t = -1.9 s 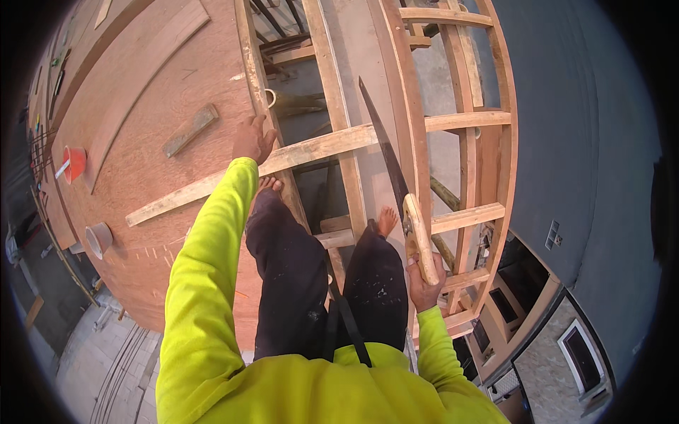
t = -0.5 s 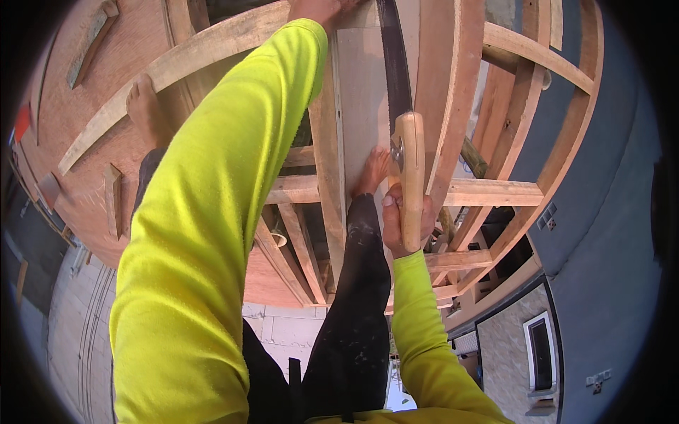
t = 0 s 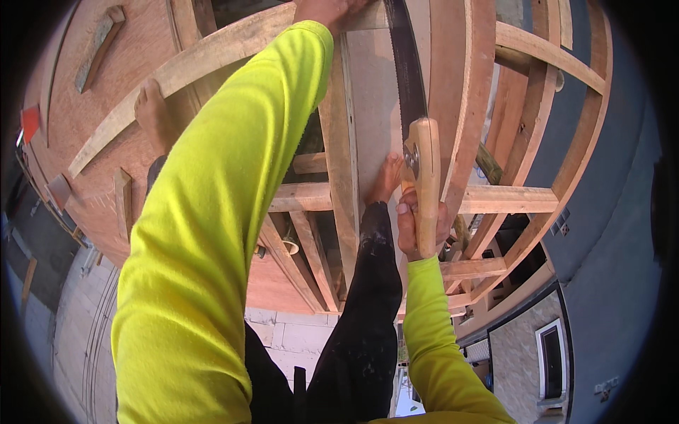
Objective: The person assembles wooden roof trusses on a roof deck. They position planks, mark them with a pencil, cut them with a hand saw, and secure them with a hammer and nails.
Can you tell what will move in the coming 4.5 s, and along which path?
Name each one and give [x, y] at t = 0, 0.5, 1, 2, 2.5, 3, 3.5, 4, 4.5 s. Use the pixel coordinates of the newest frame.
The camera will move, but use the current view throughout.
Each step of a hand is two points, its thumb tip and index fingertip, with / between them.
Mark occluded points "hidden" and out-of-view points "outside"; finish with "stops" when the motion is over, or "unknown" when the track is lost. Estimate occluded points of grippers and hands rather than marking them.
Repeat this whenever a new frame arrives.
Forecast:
hand saw with blue blade and wooden handle: [414, 111] [409, 111] [409, 152] [410, 30] [410, 24] outside [397, 40] [426, 115] [407, 41]
long pale wooden plank: [217, 50] [216, 51] [220, 53] [209, 54] [196, 63] [194, 69] [190, 70] [197, 59] hidden
left hand: outside outside [372, 2]/[360, 2] [349, 29]/outside [340, 43]/outside [339, 42]/outside [338, 54]/outside [335, 46]/outside unknown
right hand: [402, 201]/[414, 199] [396, 225]/[413, 213] [399, 276]/[412, 273] [416, 181]/[432, 168] [429, 211]/[450, 202] [418, 147]/[433, 148] [414, 215]/[430, 210] [424, 313]/[440, 296] [426, 232]/[441, 219]

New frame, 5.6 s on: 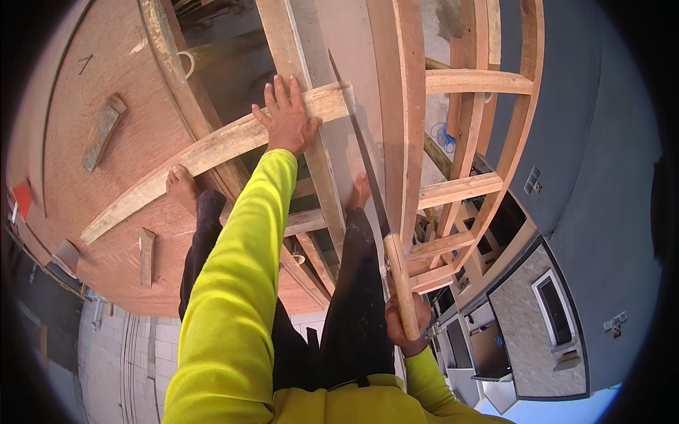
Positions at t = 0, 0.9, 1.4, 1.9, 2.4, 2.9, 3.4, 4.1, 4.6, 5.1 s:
hand saw with blue blade and wooden handle: [377, 196] [361, 139] [350, 126] [354, 174] [370, 233] [368, 194] [349, 120] [364, 218] [357, 146] [346, 129]
long pale wooden plank: [214, 147] [217, 154] [218, 159] [222, 153] [218, 156] [223, 152] [228, 151] [222, 154] [227, 153] [227, 158]
left hand: [313, 130]/[290, 88] [313, 117]/[289, 76] [313, 127]/[287, 83] [305, 128]/[278, 86] [306, 127]/[278, 85] [310, 118]/[284, 76] [311, 128]/[284, 86] [306, 131]/[277, 88] [312, 126]/[282, 84] [309, 133]/[278, 91]
right hand: [388, 293]/[391, 285] [379, 251]/[381, 247] [364, 208]/[370, 207] [369, 276]/[375, 270] [385, 321]/[387, 312] [378, 293]/[383, 279] [356, 235]/[364, 225] [375, 299]/[378, 288] [366, 243]/[372, 238] [360, 233]/[367, 225]

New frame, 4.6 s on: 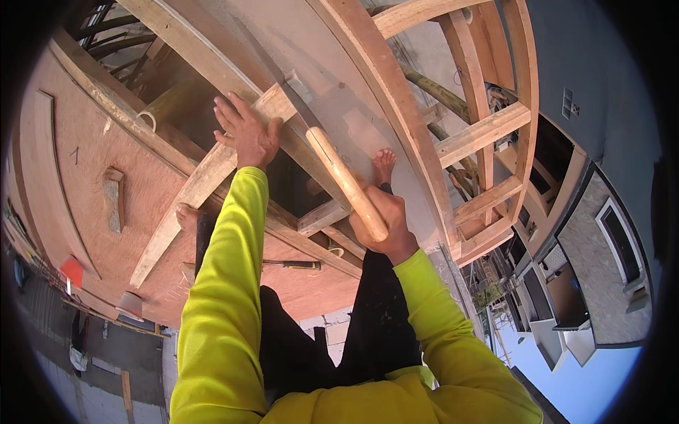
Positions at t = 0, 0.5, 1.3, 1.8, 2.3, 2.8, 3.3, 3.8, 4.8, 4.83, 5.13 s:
hand saw with blue blade and wooden handle: [309, 120] [294, 107] [299, 116] [318, 139] [361, 200] [333, 145] [313, 111] [339, 158] [344, 73] [343, 71] [314, 79]
long pale wooden plank: [208, 175] [209, 179] [208, 181] [205, 176] [205, 180] [206, 176] [207, 180] [204, 182] [202, 182] [200, 185] [188, 204]
left hand: [279, 115]/[230, 91] [280, 123]/[230, 99] [275, 106]/[224, 83] [270, 118]/[223, 95] [271, 119]/[221, 97] [280, 118]/[231, 92] [283, 123]/[235, 97] [277, 119]/[228, 95] [290, 122]/[240, 92] [289, 125]/[238, 96] [281, 197]/[237, 192]
right hand: [357, 221]/[362, 213] [351, 210]/[356, 199] [352, 208]/[359, 200] [357, 233]/[361, 222] [402, 276]/[399, 266] [382, 230]/[381, 219] [356, 198]/[362, 195] [375, 229]/[377, 224] [377, 147]/[372, 134] [379, 144]/[373, 130] [365, 136]/[354, 116]

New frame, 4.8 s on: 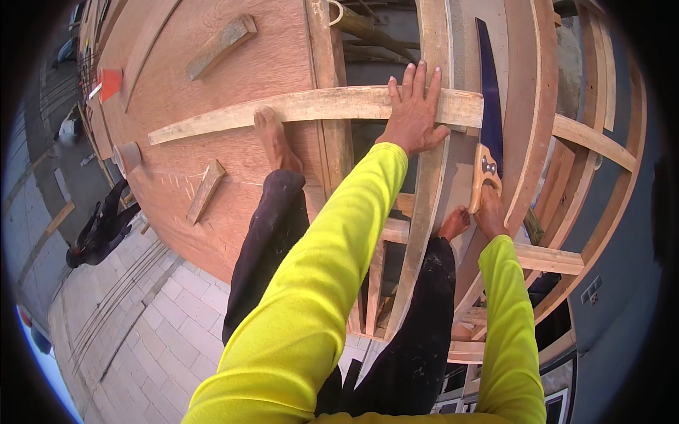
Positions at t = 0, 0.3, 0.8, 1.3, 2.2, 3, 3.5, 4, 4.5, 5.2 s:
hand saw with blue blade and wooden handle: [491, 127] [478, 113] [483, 120] stops
long pale wooden plank: [324, 104] [292, 110] [275, 109] [258, 192] [389, 34] [409, 31] outside [352, 41] [338, 14] [352, 30]
left hand: [440, 128]/[430, 70] [379, 179]/[349, 139] [311, 163]/[301, 162] [267, 202]/[293, 186] [419, 89]/[405, 87] [390, 78]/[379, 77] outside/[447, 37] outside/[360, 11] [346, 28]/[352, 37] outside
right hand: [472, 204]/[478, 190] [478, 188]/[483, 166] [444, 129]/[433, 92] [427, 325]/[445, 280] [377, 303]/[403, 277] [370, 312]/[397, 284] [347, 418]/[381, 402] [287, 347]/[339, 321] [314, 262]/[350, 245] [359, 181]/[384, 176]

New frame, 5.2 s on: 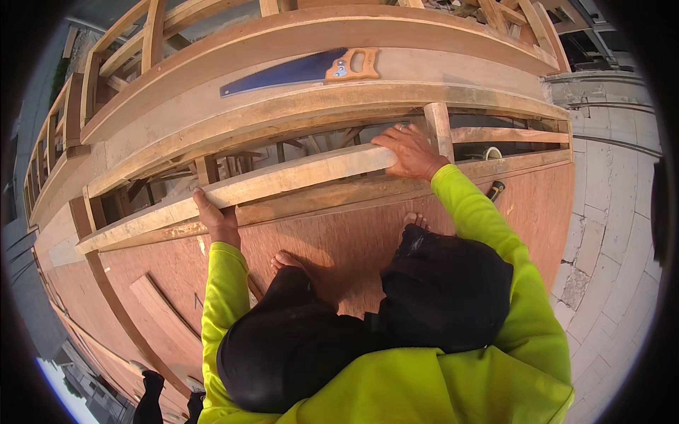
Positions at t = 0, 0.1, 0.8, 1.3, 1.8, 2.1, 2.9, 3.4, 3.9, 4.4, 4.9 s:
long pale wooden plank: [242, 189] [244, 188] [232, 189] [255, 176] [296, 167] [292, 161] [252, 172] [290, 166] [298, 169] [308, 170] [307, 181]
left hand: [199, 186]/[209, 176] [198, 188]/[209, 176] [249, 171]/[259, 172] [242, 166]/[249, 168] [226, 160]/[232, 161] [221, 157]/[227, 156] [235, 159]/[248, 164] [229, 159]/[235, 158] [223, 171]/[229, 167] [221, 179]/[229, 175] [223, 194]/[229, 187]
right hand: [391, 168]/[379, 143] [388, 166]/[377, 140] [431, 174]/[421, 151] [427, 174]/[416, 148] [484, 184]/[497, 170] [481, 208]/[490, 193] [440, 152]/[444, 133] [445, 153]/[448, 134] [455, 157]/[444, 149] [456, 151]/[448, 154] [458, 165]/[456, 163]

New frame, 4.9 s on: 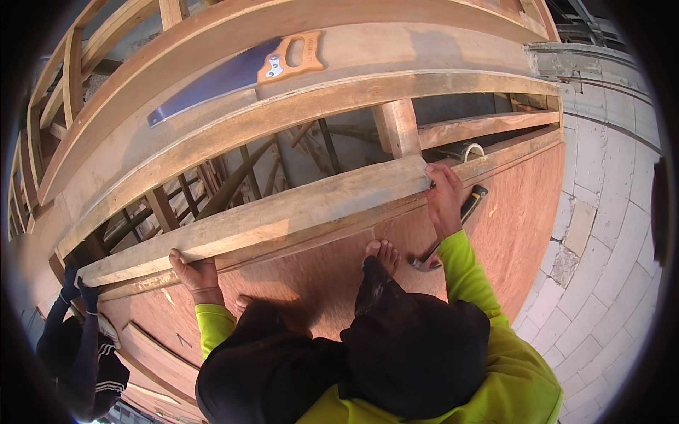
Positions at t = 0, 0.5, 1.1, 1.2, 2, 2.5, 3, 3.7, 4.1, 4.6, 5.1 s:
long pale wooden plank: [246, 225] [197, 221] [190, 219] [190, 216] [211, 214] [234, 196] [236, 198] [258, 197] [241, 201] [237, 198] [289, 174]
left hand: [170, 249]/[177, 232] [172, 229]/[180, 218] [189, 223]/[192, 210] [188, 221]/[193, 209] [166, 228]/[178, 213] [162, 229]/[167, 219] [153, 227]/[164, 216] [249, 192]/[250, 162] [339, 175]/[342, 124] [337, 176]/[339, 126] [336, 161]/[321, 122]
right hand: [429, 167]/[427, 164] [439, 143]/[434, 137] [437, 136]/[432, 132] [438, 131]/[433, 128] [427, 131]/[420, 134] [414, 134]/[411, 124] [409, 148]/[409, 133] [405, 140]/[404, 126] [401, 143]/[401, 130] [412, 135]/[411, 124] [479, 208]/[479, 200]

